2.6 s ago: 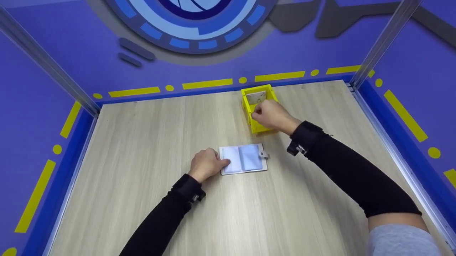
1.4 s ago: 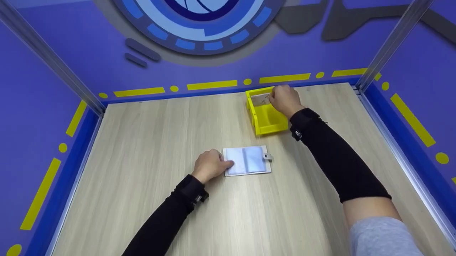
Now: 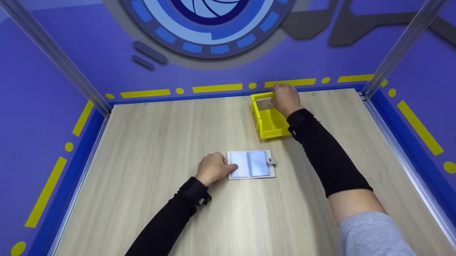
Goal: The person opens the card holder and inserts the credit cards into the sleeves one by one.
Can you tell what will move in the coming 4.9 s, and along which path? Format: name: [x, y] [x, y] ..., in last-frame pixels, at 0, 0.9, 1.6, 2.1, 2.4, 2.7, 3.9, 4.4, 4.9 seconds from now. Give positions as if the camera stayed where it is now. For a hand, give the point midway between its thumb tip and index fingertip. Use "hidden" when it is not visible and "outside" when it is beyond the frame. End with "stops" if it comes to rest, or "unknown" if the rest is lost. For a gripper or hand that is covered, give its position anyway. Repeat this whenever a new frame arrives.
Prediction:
pale pink credit card: [266, 104] [266, 103] [266, 102] [267, 100] [263, 98] [260, 99] [257, 154] [257, 158] [255, 160]
right hand: [276, 99] [275, 97] [277, 101] [279, 101] [274, 102] [272, 107] [270, 160] [272, 164] [270, 168]

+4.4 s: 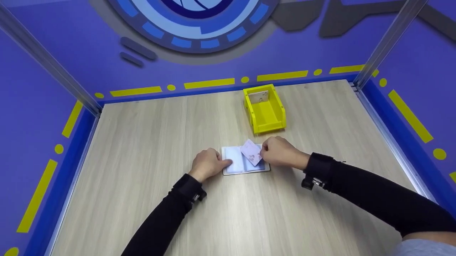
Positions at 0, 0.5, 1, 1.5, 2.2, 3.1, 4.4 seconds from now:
pale pink credit card: [252, 152] [250, 155] [249, 155] [246, 156] [241, 156] [237, 157] [235, 158]
right hand: [267, 158] [265, 162] [264, 163] [261, 164] [258, 165] [251, 167] [247, 165]

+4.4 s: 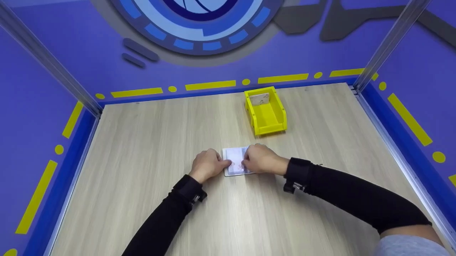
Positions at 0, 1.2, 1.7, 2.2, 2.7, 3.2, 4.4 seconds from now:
right hand: [248, 167] [260, 152] [261, 151] [260, 153] [250, 148] [238, 148] [241, 152]

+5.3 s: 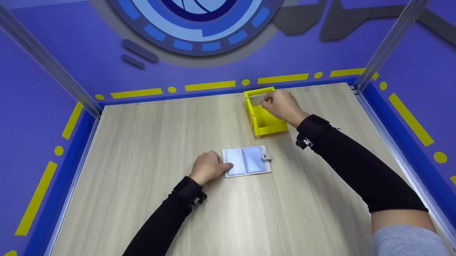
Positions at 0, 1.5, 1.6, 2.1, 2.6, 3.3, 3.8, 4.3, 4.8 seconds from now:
right hand: [264, 107] [269, 99] [270, 98] [271, 97] [272, 97] [269, 91] stops

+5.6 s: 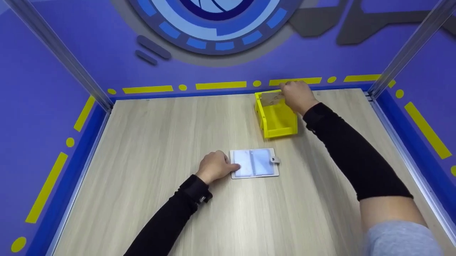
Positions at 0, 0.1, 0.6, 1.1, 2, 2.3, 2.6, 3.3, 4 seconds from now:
pale pink credit card: [271, 98] [272, 97] [272, 95] [269, 106] [263, 155] [262, 156] [262, 156] [261, 157] [256, 159]
right hand: [286, 95] [287, 97] [285, 103] [281, 115] [279, 162] [278, 164] [278, 163] [276, 163] [272, 166]

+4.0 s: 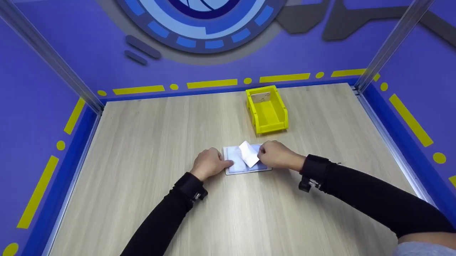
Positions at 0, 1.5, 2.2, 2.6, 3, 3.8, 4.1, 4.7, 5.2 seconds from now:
pale pink credit card: [249, 154] [240, 156] [237, 157] stops
right hand: [265, 160] [257, 165] [252, 167] [251, 169] [251, 167] [266, 157] [270, 157] [277, 151] [275, 145]

